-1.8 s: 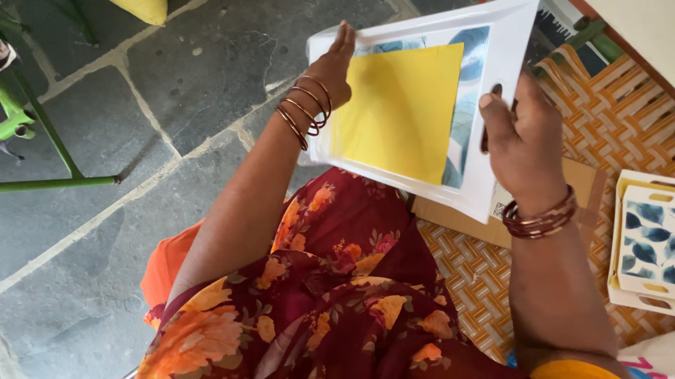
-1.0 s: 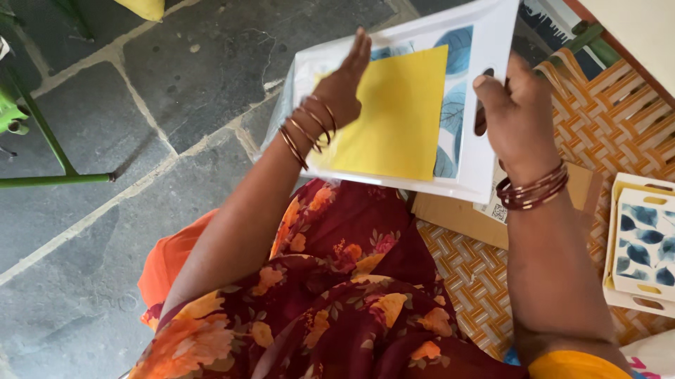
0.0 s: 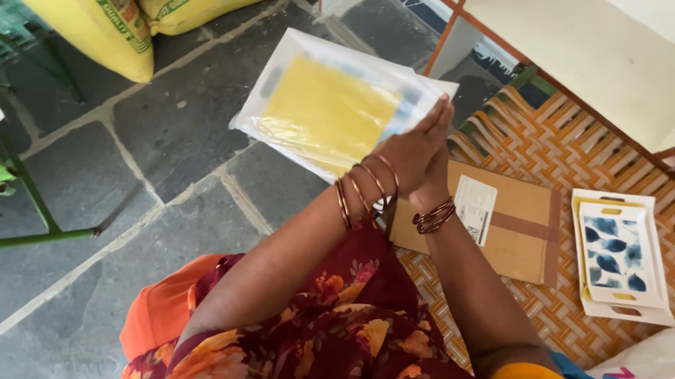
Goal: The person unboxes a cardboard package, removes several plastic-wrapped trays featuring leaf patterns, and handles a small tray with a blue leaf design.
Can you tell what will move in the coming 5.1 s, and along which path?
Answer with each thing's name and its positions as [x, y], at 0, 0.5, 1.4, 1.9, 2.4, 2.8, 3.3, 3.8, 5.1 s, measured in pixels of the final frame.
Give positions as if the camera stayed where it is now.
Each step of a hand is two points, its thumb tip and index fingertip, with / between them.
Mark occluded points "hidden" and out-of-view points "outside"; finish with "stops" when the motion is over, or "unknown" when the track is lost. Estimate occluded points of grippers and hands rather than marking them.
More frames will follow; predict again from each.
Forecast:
large white tray with yellow sheet: [337, 116] [370, 147] [414, 157] [414, 163] [414, 164] [416, 162] [416, 163] [418, 162] [397, 166]
clear plastic bag: [332, 111] [372, 141] [420, 156] [416, 158] [417, 160] [419, 158] [418, 159] [420, 159] [398, 161]
stack of smaller blue leaf trays: [616, 255] [616, 255] [616, 255] [616, 255] [616, 255] [625, 231] [625, 230] [628, 229] [605, 234]
left hand: [413, 163]/[447, 100] [428, 197]/[463, 145] [417, 258]/[434, 238] [410, 261]/[422, 244] [410, 260]/[422, 242] [411, 258]/[422, 241] [410, 258]/[421, 242] [410, 259]/[422, 242] [455, 257]/[473, 240]
right hand: [412, 136]/[430, 110] [445, 168]/[447, 152] [481, 200]/[476, 200] [535, 221]/[530, 218] [619, 288]/[641, 290] [614, 281]/[618, 283] [615, 274]/[611, 275] [625, 264]/[632, 274] [589, 268]/[595, 276]

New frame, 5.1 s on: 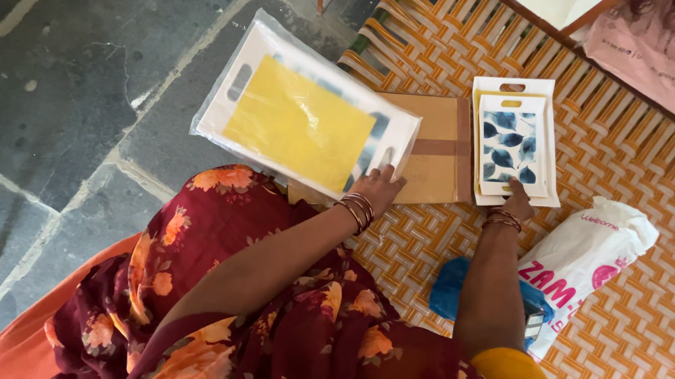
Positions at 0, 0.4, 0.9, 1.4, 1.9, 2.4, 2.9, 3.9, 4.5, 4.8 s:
large white tray with yellow sheet: [308, 119] [309, 117] [308, 121] [303, 119] [311, 108] [309, 112] [304, 111] [291, 114] [305, 129] [302, 129]
stack of smaller blue leaf trays: [513, 143] [512, 144] [512, 143] [515, 143] [550, 138] [475, 188] [445, 178] [344, 126] [306, 137] [291, 135]
left hand: [386, 199]/[400, 179] [392, 195]/[415, 173] [384, 189]/[397, 173] [361, 195]/[387, 165] [353, 162]/[384, 120] [356, 163]/[389, 125] [362, 182]/[397, 136] [368, 193]/[400, 141] stops
right hand: [512, 178]/[518, 184] [510, 178]/[516, 183] [512, 177]/[516, 181] [522, 176]/[525, 171] [597, 172]/[600, 156] [527, 197]/[523, 183] [483, 189]/[487, 173] [397, 143]/[394, 138] [389, 157]/[384, 157] [411, 153]/[411, 144]

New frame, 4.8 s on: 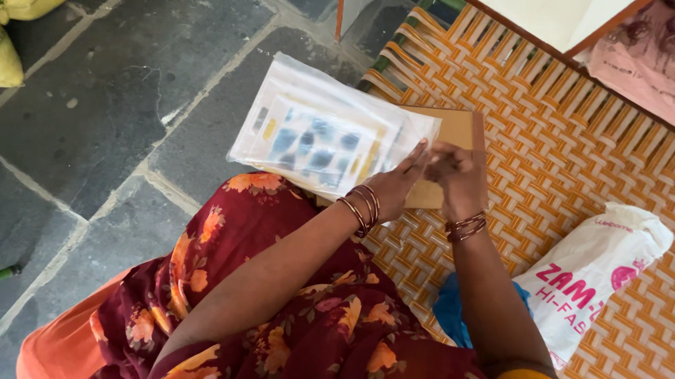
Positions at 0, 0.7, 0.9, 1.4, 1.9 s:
large white tray with yellow sheet: [325, 139] [321, 142] [329, 142] [420, 125] [528, 113]
clear plastic bag: [331, 135] [321, 136] [329, 136] [422, 120] [532, 111]
stack of smaller blue leaf trays: [319, 145] [310, 152] [319, 152] [406, 131] [507, 103]
left hand: [392, 201]/[424, 150] [377, 230]/[406, 197] [379, 232]/[409, 199] [307, 138]/[293, 118] [337, 164]/[317, 158]
right hand: [431, 164]/[431, 154] [395, 168]/[392, 170] [402, 165]/[400, 167] [494, 156]/[490, 152] [588, 174]/[585, 164]

